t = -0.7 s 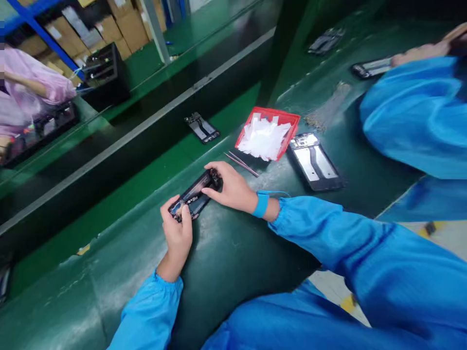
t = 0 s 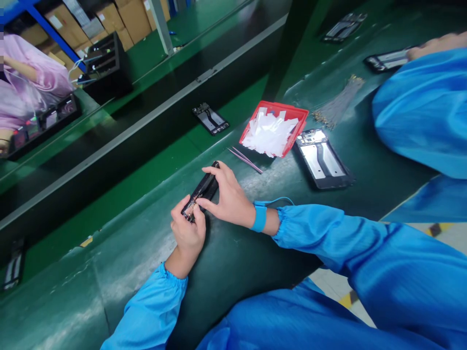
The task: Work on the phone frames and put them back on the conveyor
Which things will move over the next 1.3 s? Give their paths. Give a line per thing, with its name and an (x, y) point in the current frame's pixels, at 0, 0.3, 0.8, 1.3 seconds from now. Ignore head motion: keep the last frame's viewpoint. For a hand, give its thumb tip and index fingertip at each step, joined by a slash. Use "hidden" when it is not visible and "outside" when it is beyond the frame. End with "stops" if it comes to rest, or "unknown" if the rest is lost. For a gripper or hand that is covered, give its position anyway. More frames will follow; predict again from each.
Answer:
black phone frame with silver plate: (201, 193) (192, 193) (196, 194) (205, 217)
left hand: (196, 208)/(185, 199) (184, 198)/(173, 193) (176, 196)/(174, 185) (207, 205)/(198, 195)
right hand: (198, 201)/(204, 171) (201, 194)/(201, 168) (208, 188)/(201, 183) (201, 200)/(200, 192)

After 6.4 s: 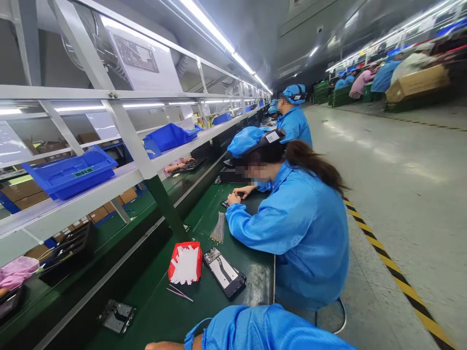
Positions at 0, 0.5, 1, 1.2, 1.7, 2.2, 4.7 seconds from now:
black phone frame with silver plate: hidden hidden hidden outside outside outside (123, 335)

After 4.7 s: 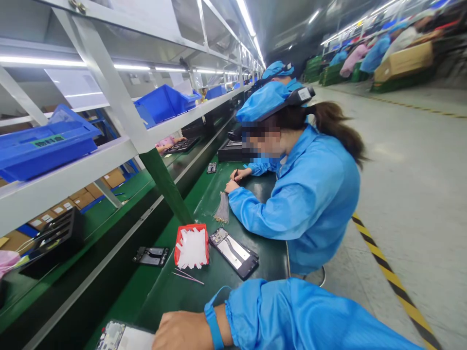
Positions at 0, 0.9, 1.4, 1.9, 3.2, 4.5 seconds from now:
black phone frame with silver plate: (130, 339) (150, 347) outside outside outside outside
right hand: outside (152, 346)/(151, 340) outside outside (172, 322)/(161, 306) outside/(159, 305)

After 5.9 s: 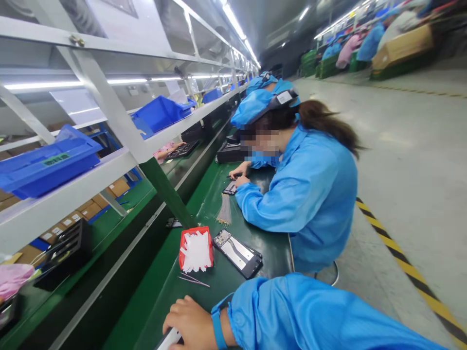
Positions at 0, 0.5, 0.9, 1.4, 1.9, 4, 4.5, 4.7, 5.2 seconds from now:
black phone frame with silver plate: (169, 339) outside outside outside outside (144, 341) (124, 349) outside outside
right hand: outside/(166, 332) outside/(166, 337) (175, 349)/(167, 342) outside outside/(168, 343) (162, 349)/(160, 331) outside outside outside

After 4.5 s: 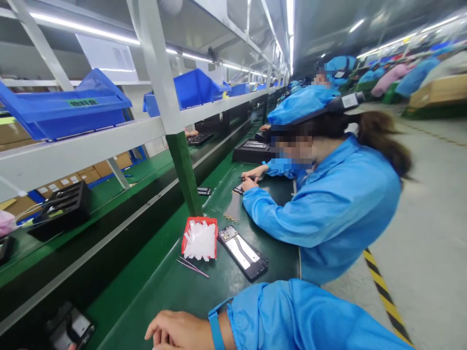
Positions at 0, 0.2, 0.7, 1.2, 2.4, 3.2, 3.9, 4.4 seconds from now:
black phone frame with silver plate: (114, 317) (106, 319) (82, 323) stops
right hand: outside/(145, 342) outside outside outside outside outside outside outside

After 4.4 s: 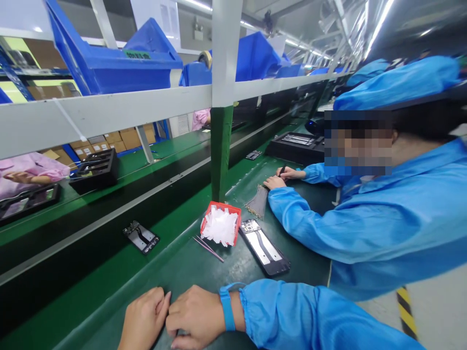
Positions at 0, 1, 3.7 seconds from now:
right hand: outside/(172, 334) outside/(167, 330) (172, 333)/(172, 325)

